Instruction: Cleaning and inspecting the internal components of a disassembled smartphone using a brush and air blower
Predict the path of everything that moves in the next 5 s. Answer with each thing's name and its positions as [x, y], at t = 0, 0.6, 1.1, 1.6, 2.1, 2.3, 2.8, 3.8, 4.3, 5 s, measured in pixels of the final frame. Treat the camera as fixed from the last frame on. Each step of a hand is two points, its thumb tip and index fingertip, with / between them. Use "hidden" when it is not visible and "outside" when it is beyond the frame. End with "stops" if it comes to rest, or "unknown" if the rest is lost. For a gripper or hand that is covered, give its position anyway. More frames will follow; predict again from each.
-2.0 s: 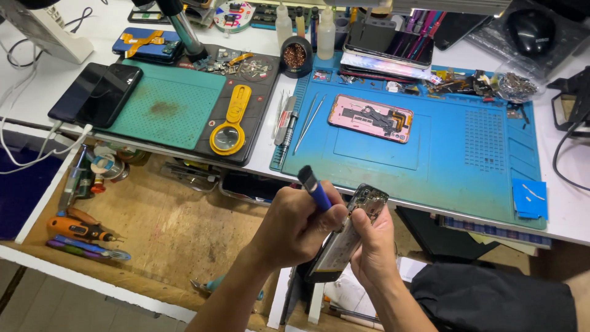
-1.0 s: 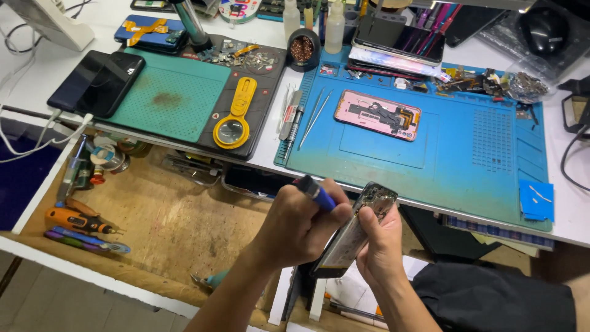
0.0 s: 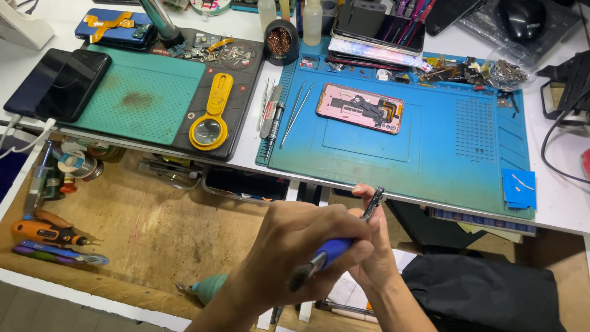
disassembled smartphone body: [367, 214] [350, 244] [358, 222] [347, 235] [342, 240] [345, 235] [346, 236] [352, 224] [344, 250] [343, 242]
blue-handled brush: [326, 255] [296, 247] [332, 236] [318, 235] [311, 228] [330, 220] [312, 219] [216, 229] [199, 253] [199, 253]
left hand: [367, 245]/[361, 240] [330, 249]/[322, 253] [357, 233]/[346, 230] [342, 234]/[331, 234] [347, 219]/[343, 212] [349, 228]/[338, 228] [349, 217]/[337, 216] [208, 243]/[199, 237] [305, 273]/[310, 236] [313, 283]/[310, 260]
right hand: [379, 213]/[357, 193] [376, 216]/[359, 191] [367, 213]/[362, 189] [361, 213]/[360, 190] [356, 219]/[352, 192] [359, 214]/[355, 191] [369, 206]/[354, 187] [377, 198]/[366, 184] [368, 221]/[349, 197] [365, 214]/[351, 193]

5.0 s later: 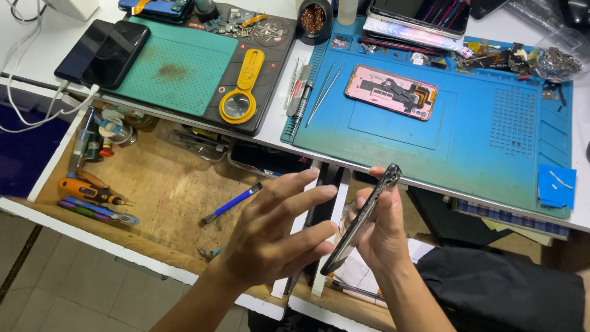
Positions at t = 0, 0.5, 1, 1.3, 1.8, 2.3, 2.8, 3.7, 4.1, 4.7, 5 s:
disassembled smartphone body: [361, 219] [370, 209] [372, 200] [369, 199] [366, 201] [363, 201] [367, 198] [371, 198] [373, 200] [404, 199] [410, 197]
green rubber air blower: [217, 253] [217, 253] [254, 265] [227, 200] [324, 158] [329, 153] [320, 162] [262, 179] [279, 198] [225, 251] [225, 251]
left hand: [332, 248]/[331, 227] [290, 230]/[266, 242] [251, 282]/[260, 259] [220, 217]/[233, 184] [293, 119]/[325, 140] [302, 111]/[328, 130] [298, 124]/[326, 143] [229, 149]/[253, 174] [281, 173]/[285, 199] [240, 226]/[237, 227] [230, 174]/[223, 206]
right hand: [387, 193]/[374, 174] [397, 183]/[381, 171] [399, 176]/[392, 171] [393, 172]/[394, 175] [378, 177]/[391, 175] [372, 177]/[388, 172] [378, 175]/[393, 172] [387, 176]/[396, 176] [389, 177]/[398, 177] [432, 178]/[431, 169] [436, 170]/[444, 175]

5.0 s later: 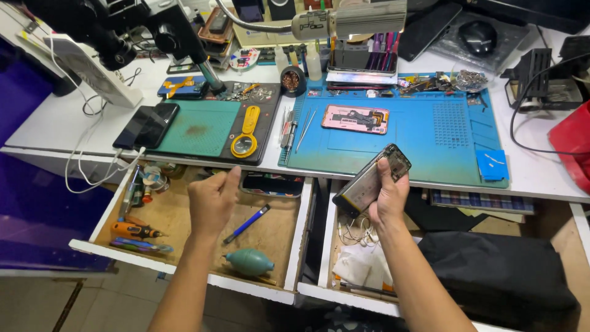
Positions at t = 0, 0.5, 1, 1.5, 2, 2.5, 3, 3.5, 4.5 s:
disassembled smartphone body: [371, 181] [359, 183] [365, 181] [371, 179] [391, 165] [386, 184] [384, 189] [381, 185] [391, 172]
blue-handled brush: [246, 224] [251, 212] [284, 114] [275, 134] stops
left hand: [238, 172]/[235, 195] [253, 217]/[246, 217] [283, 122]/[276, 122] [313, 153]/[323, 143] [316, 170]/[326, 166] [330, 164]/[337, 170] [326, 167]/[324, 180] [319, 169]/[329, 157] [200, 126]/[214, 147]
right hand: [381, 157]/[391, 161] [369, 158]/[377, 163] [375, 158]/[385, 163] [385, 156]/[391, 161] [407, 142]/[401, 137] [402, 162]/[392, 154] [401, 165]/[387, 158] [398, 162]/[385, 156] [409, 156]/[396, 153]

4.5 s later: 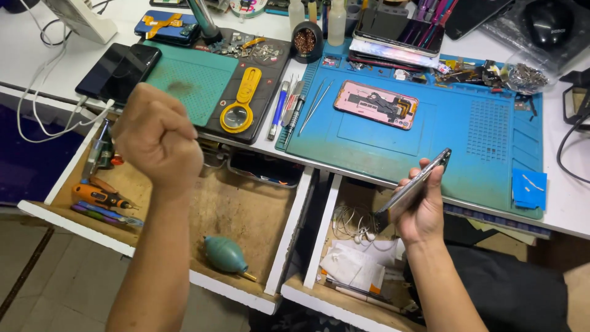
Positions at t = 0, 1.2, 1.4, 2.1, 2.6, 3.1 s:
disassembled smartphone body: [414, 184] [404, 192] [409, 192] [423, 190] [418, 191] [410, 192]
left hand: [175, 101]/[194, 133] outside outside/[161, 307] [317, 179]/[338, 184] [320, 167]/[326, 177] [316, 161]/[331, 164]
right hand: [441, 170]/[424, 162] [427, 174]/[413, 170] [434, 173]/[419, 168] [453, 171]/[438, 166] [449, 171]/[438, 165] [440, 169]/[431, 170]

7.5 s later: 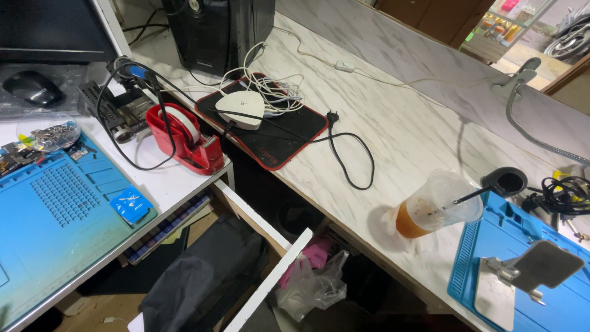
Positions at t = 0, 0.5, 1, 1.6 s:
disassembled smartphone body: hidden [55, 302] outside outside

